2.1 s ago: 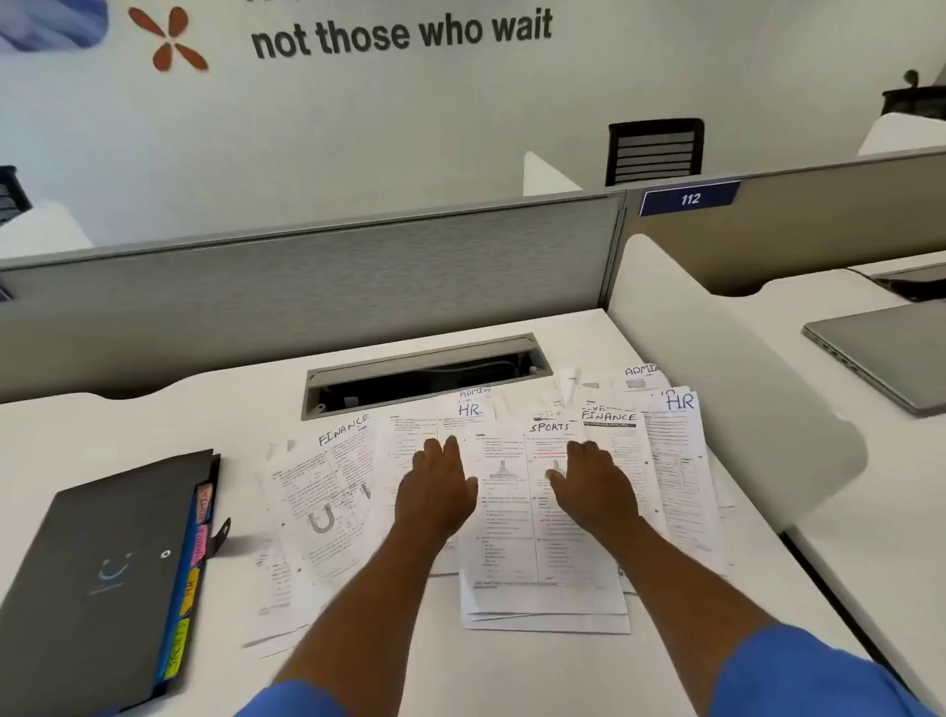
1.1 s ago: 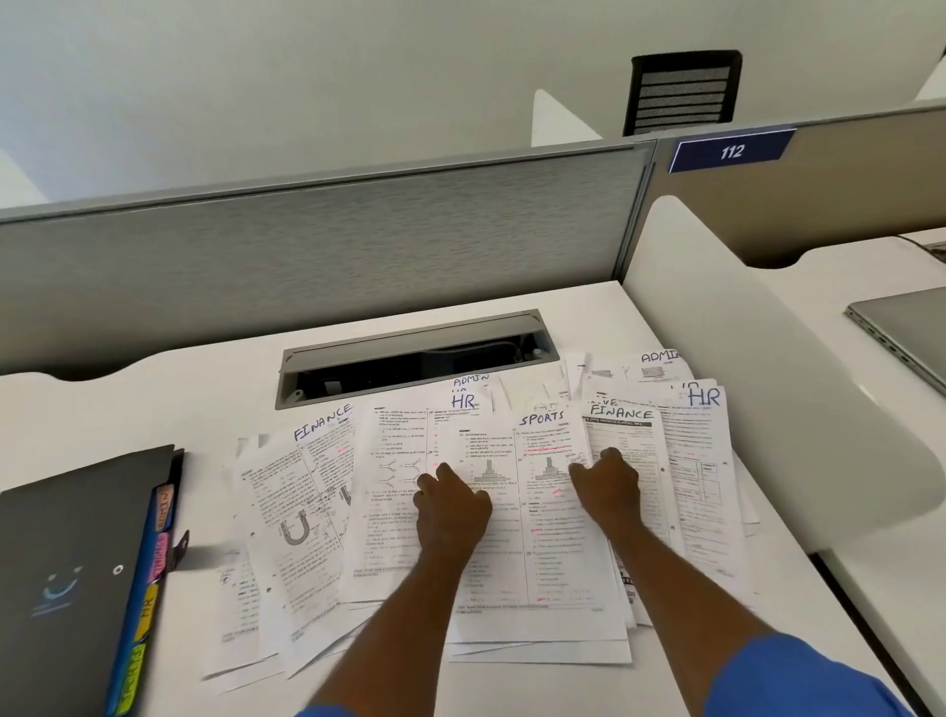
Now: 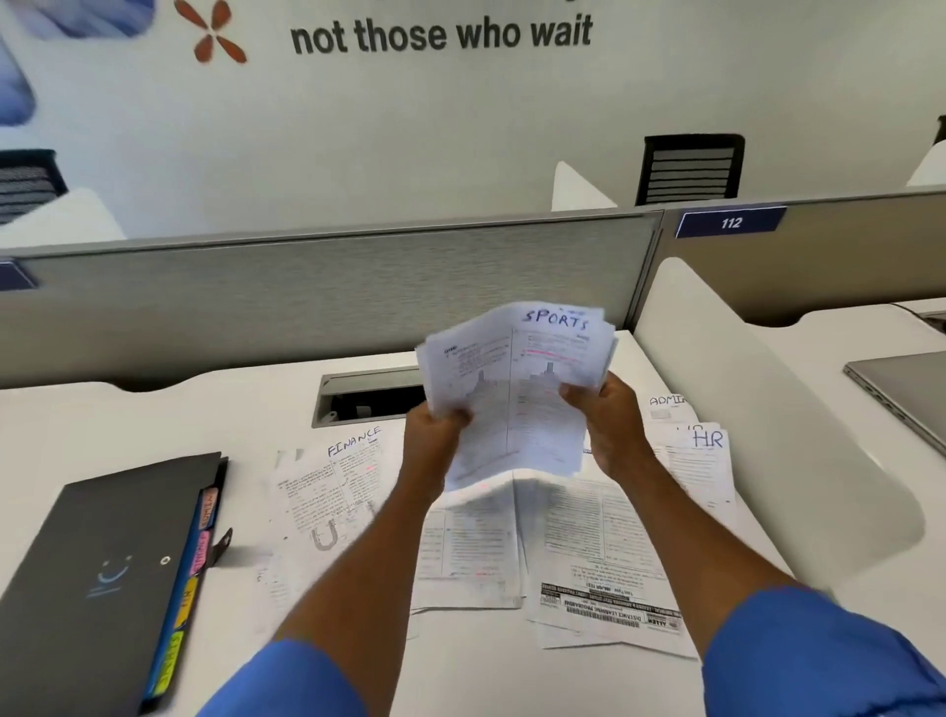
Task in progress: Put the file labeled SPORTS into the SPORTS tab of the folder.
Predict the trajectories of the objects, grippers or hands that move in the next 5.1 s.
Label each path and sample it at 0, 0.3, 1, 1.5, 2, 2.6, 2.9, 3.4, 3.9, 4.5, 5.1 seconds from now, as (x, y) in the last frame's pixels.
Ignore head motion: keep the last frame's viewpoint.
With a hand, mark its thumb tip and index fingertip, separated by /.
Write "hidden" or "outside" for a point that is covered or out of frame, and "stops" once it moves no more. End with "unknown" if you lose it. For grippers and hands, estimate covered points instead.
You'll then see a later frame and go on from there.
paper stack labeled SPORTS: (514, 393) (518, 419) (486, 415) (379, 482) (296, 534) (288, 552) (293, 540) (291, 526) (288, 532) (289, 527) (291, 523)
left hand: (469, 421)/(465, 407) (477, 438)/(473, 426) (443, 435)/(439, 417) (324, 493)/(327, 473) (170, 587)/(189, 578) (184, 630)/(155, 608) (181, 605)/(163, 595) (194, 583)/(171, 572) (191, 586)/(202, 553) (188, 589)/(190, 563) (183, 583)/(184, 561)
right hand: (555, 392)/(559, 372) (547, 421)/(549, 401) (534, 423)/(525, 398) (432, 499)/(422, 476) (350, 553)/(344, 528) (335, 567)/(332, 545) (336, 558)/(334, 535) (330, 544)/(327, 524) stops

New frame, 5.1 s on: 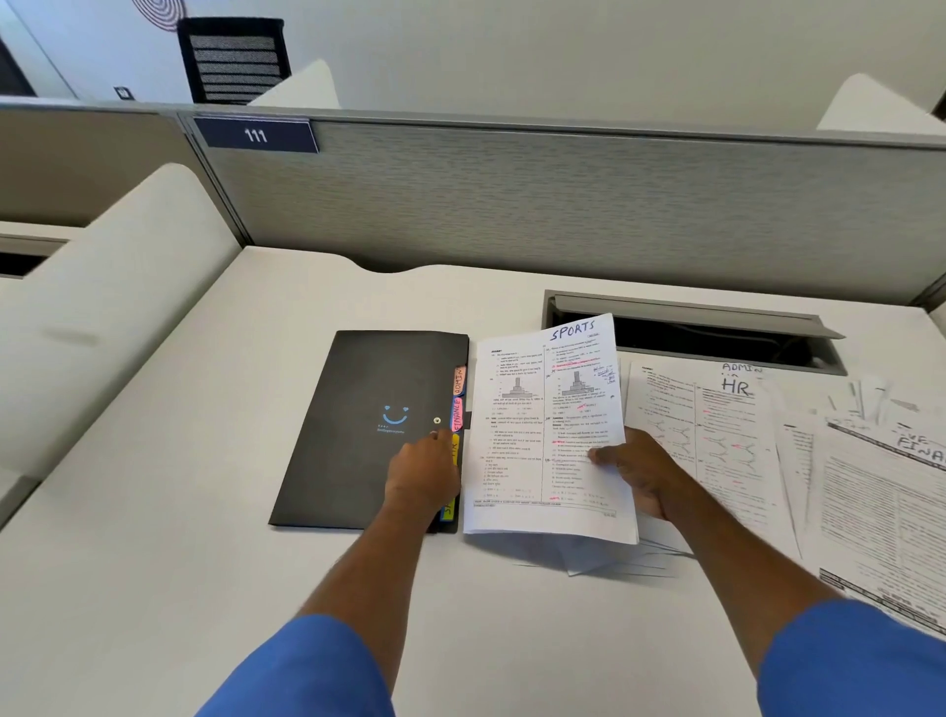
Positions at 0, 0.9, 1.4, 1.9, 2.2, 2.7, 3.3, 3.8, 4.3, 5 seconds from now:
paper stack labeled SPORTS: (545, 432) (548, 431) (539, 426) (513, 412) (497, 406) (498, 401) (496, 389) (493, 390) (487, 388) (485, 380)
black folder with colored tabs: (381, 424) (381, 424) (379, 421) (381, 415) (389, 411) (398, 407) (416, 401) stops
left hand: (448, 458)/(443, 437) (458, 457)/(455, 440) (438, 444)/(432, 422) (439, 421)/(436, 411) (447, 421)/(448, 409) (457, 415)/(458, 415) (476, 408)/(474, 410) (479, 405)/(476, 406) stops
right hand: (587, 460)/(580, 440) (586, 456)/(580, 438) (579, 452)/(571, 434) (554, 434)/(545, 413) (532, 423)/(526, 405) (522, 413)/(517, 399) (500, 412)/(481, 399) (500, 408)/(486, 398) (487, 417)/(483, 415) (480, 409)/(476, 402)

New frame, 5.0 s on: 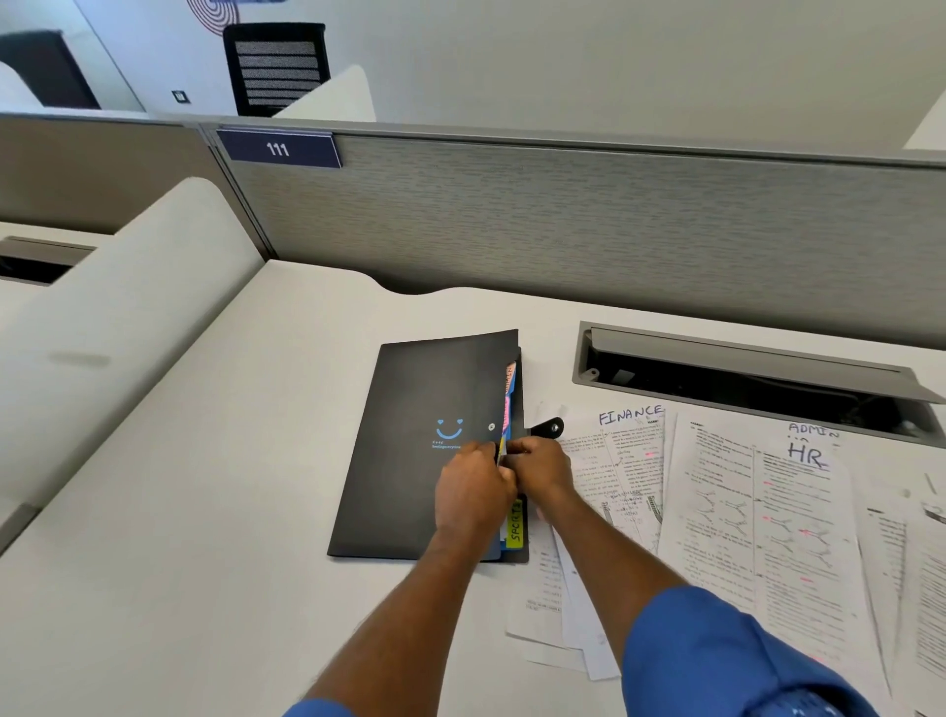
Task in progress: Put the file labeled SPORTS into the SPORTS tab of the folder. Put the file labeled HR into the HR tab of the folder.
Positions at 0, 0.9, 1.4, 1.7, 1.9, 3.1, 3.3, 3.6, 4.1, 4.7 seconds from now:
paper stack labeled HR: (758, 532) (758, 532) (758, 532) (782, 562) (779, 558) (839, 440) (837, 433) (787, 418) (691, 440) (610, 458)
left hand: (498, 458)/(500, 456) (617, 451)/(592, 424) (718, 506)/(660, 454) (729, 527)/(654, 476) (722, 528)/(653, 478) (766, 469)/(757, 450) (753, 458)/(744, 449) (714, 462)/(706, 451) (600, 462)/(600, 422) (512, 475)/(523, 463)
right hand: (499, 462)/(496, 452) (630, 446)/(651, 435) (791, 516)/(831, 511) (826, 540)/(868, 547) (828, 538)/(868, 540) (876, 473)/(883, 448) (877, 481)/(873, 457) (849, 487)/(836, 473) (743, 474)/(730, 452) (663, 476)/(652, 451)

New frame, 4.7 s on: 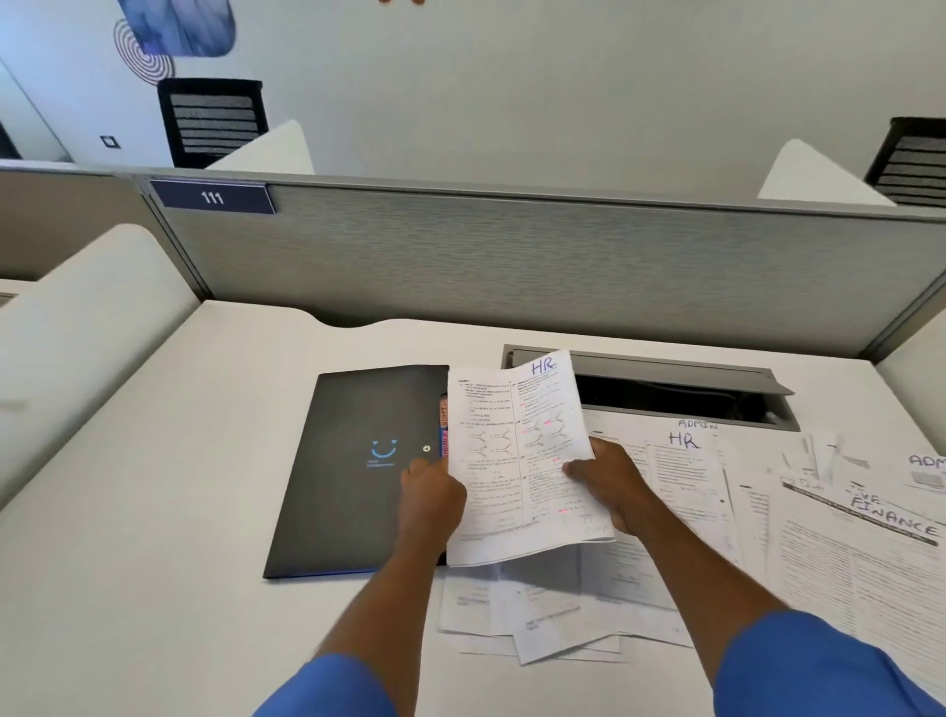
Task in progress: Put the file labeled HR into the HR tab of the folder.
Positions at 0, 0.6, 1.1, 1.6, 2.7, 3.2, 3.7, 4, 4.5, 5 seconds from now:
paper stack labeled HR: (520, 461) (525, 462) (523, 455) (521, 453) (504, 443) (469, 433) (457, 448) (451, 449) (444, 444) (446, 438)
left hand: (437, 485)/(448, 474) (447, 459)/(424, 451) (439, 453)/(424, 453) (430, 460)/(428, 455) (421, 424)/(421, 421) (415, 421)/(419, 423) (421, 420)/(424, 419) (423, 423)/(426, 421) (424, 423)/(428, 419) (433, 429)/(434, 422)
right hand: (565, 473)/(556, 452) (568, 472)/(562, 453) (565, 472)/(560, 453) (563, 470)/(558, 451) (546, 459)/(540, 441) (503, 449)/(493, 434) (469, 442)/(468, 435) (461, 455)/(449, 447) (458, 448)/(443, 442) (448, 457)/(434, 463)

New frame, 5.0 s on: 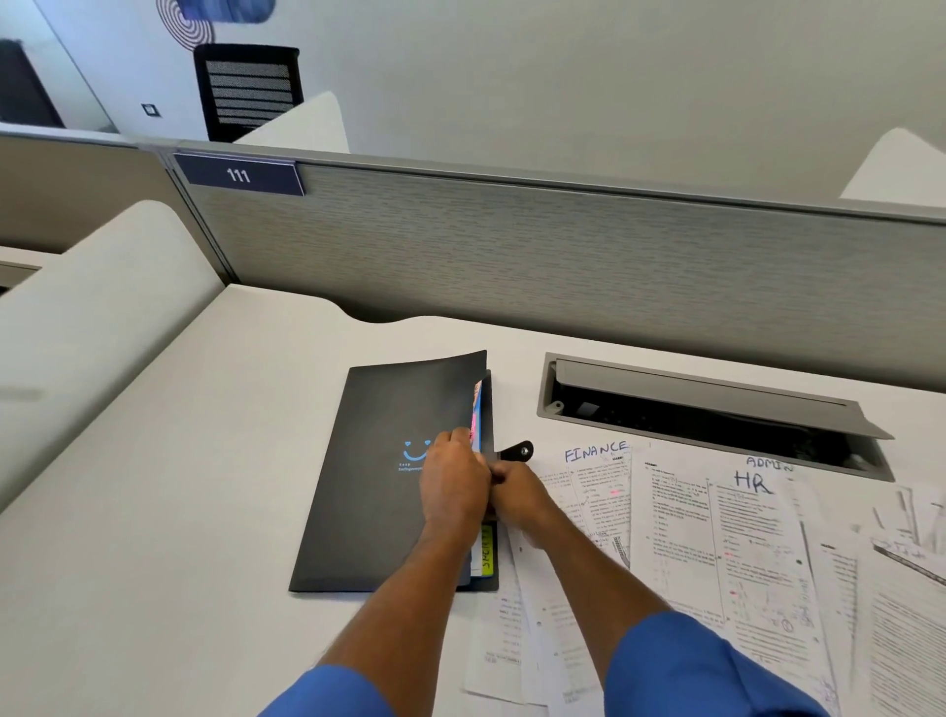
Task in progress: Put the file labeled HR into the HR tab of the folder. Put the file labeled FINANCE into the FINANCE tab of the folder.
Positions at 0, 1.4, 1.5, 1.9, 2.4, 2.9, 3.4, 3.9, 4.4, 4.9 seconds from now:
paper sheet labeled HR: (717, 571) (717, 571) (717, 571) (732, 604) (740, 593) (711, 544) (638, 513) (594, 490) (583, 481) (584, 481)
left hand: (469, 450)/(471, 441) (640, 516)/(610, 492) (650, 530)/(614, 504) (670, 547)/(628, 517) (663, 528)/(653, 516) (624, 512)/(641, 504) (532, 495)/(556, 500) (483, 477)/(476, 466) (490, 462)/(469, 459) (479, 462)/(469, 455)
right hand: (484, 482)/(467, 487) (734, 535)/(757, 528) (764, 557)/(786, 552) (782, 573)/(803, 563) (780, 578)/(788, 567) (761, 546)/(749, 537) (693, 513)/(684, 494) (650, 488)/(641, 474) (639, 483)/(629, 470) (637, 486)/(628, 472)

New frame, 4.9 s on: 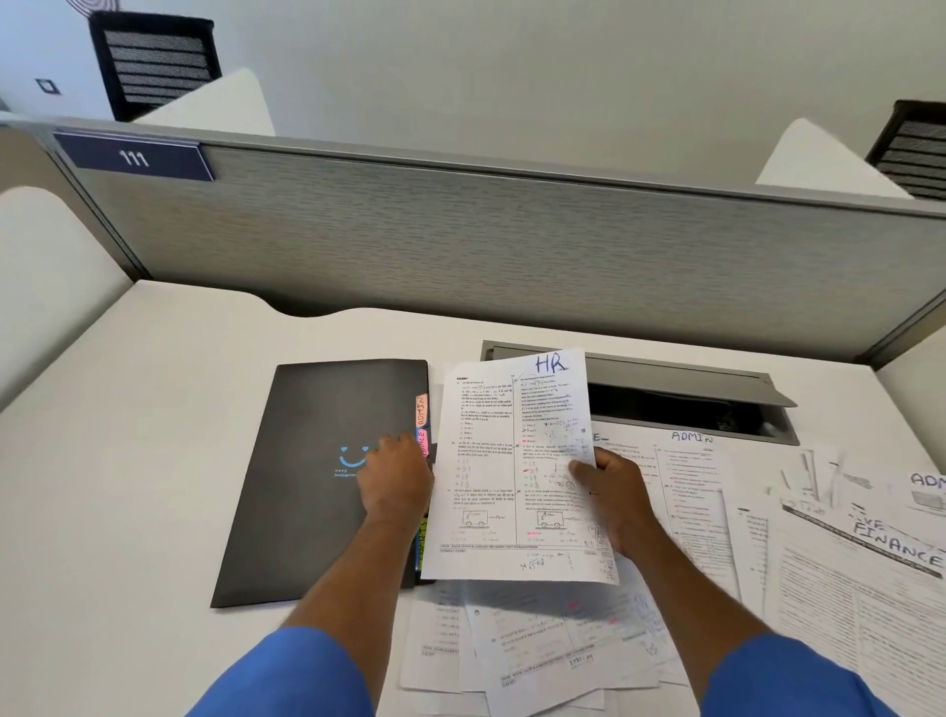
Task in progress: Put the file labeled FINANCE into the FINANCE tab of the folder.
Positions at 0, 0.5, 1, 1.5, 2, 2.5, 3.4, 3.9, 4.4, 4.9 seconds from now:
paper sheet labeled HR: (519, 467) (525, 467) (523, 467) (511, 430) (472, 432) (448, 430) (421, 452) (414, 436) (414, 430) hidden
black folder with colored tabs: (336, 473) (336, 473) (336, 470) (331, 457) (319, 456) (319, 454) (322, 457) stops
left hand: (415, 456)/(405, 449) (423, 461)/(429, 446) (419, 456)/(425, 454) (418, 426)/(405, 424) (393, 421)/(392, 409) (382, 418)/(386, 418) (389, 417)/(394, 417) (391, 426)/(397, 425) (400, 421)/(398, 422) (411, 444)/(410, 436)
right hand: (570, 467)/(561, 454) (574, 464)/(567, 450) (574, 464)/(567, 451) (563, 426)/(554, 418) (526, 426)/(517, 416) (488, 417)/(480, 408) (432, 429)/(437, 413) (425, 442)/(419, 434) (411, 447)/(395, 456) (470, 444)/(452, 437)

